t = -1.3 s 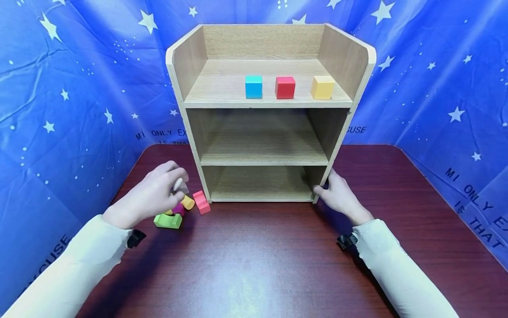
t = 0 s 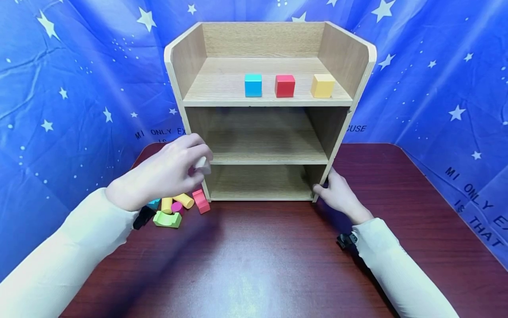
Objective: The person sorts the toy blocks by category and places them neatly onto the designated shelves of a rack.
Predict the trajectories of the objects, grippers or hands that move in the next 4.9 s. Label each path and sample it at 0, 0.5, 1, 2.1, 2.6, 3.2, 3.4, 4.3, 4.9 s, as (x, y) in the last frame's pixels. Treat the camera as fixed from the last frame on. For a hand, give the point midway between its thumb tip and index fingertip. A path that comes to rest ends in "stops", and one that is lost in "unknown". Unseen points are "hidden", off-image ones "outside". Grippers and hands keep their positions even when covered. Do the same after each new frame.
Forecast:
white wooden cube: (203, 166) (206, 148) (211, 127) (219, 87) stops
left hand: (207, 168) (208, 149) (214, 125) (223, 79) (223, 77) (223, 78) (224, 75) (209, 93) (199, 130)

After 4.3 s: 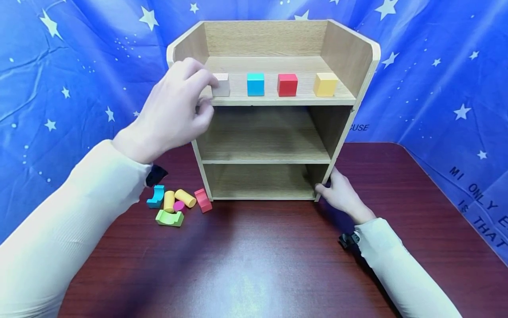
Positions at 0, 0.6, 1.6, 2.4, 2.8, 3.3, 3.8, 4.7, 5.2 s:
left hand: (211, 92) (201, 129) (187, 165) (184, 185) (184, 188) (181, 191) (180, 195) (186, 197) (188, 198)

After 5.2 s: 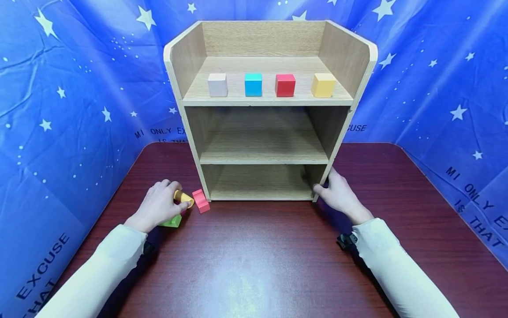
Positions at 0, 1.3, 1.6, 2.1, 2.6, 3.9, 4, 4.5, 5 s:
yellow cylinder block: (184, 199) (186, 195) (186, 192) (191, 197) (192, 199) (202, 199) (205, 199) (212, 199) (225, 194)
left hand: (186, 198) (190, 196) (192, 194) (197, 200) (197, 202) (205, 199) (207, 200) (215, 198) (229, 193)

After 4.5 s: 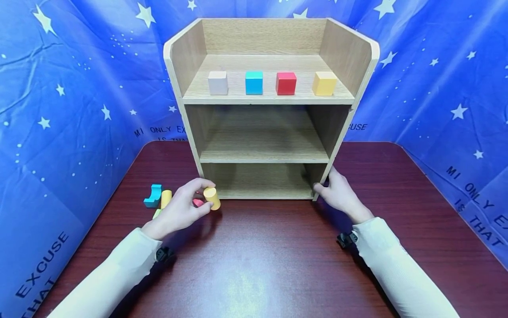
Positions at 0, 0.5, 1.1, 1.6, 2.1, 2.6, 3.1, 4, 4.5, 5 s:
yellow cylinder block: (212, 198) (225, 193) (248, 176) (268, 159) (281, 148) (292, 144) stops
left hand: (215, 197) (229, 192) (253, 173) (274, 155) (288, 142) (299, 138) (302, 137) (297, 134) (289, 138) (280, 152)

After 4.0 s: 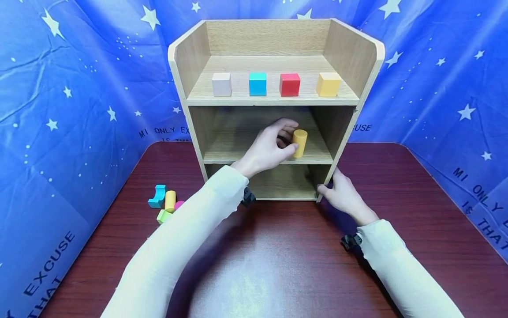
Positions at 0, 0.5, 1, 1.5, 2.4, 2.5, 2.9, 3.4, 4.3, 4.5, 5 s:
left hand: (301, 135) (292, 139) (284, 153) (277, 166) (253, 184) (250, 185) (238, 189) (219, 191) (197, 187) (194, 189) (187, 193)

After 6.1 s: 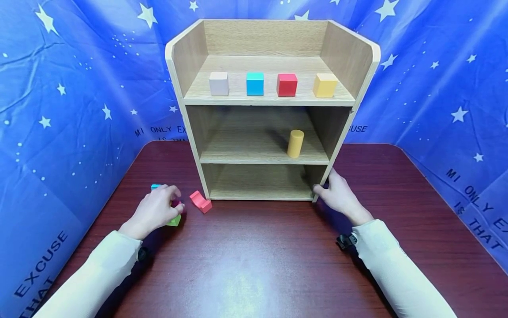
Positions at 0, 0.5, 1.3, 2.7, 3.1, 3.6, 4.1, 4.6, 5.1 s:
magenta cylinder block: (178, 205) (179, 204) (180, 203) (184, 192) (190, 193) (199, 196) (211, 195) (226, 191) (237, 182)
left hand: (183, 203) (183, 204) (185, 204) (191, 193) (198, 196) (205, 198) (218, 198) (232, 193) (244, 184)

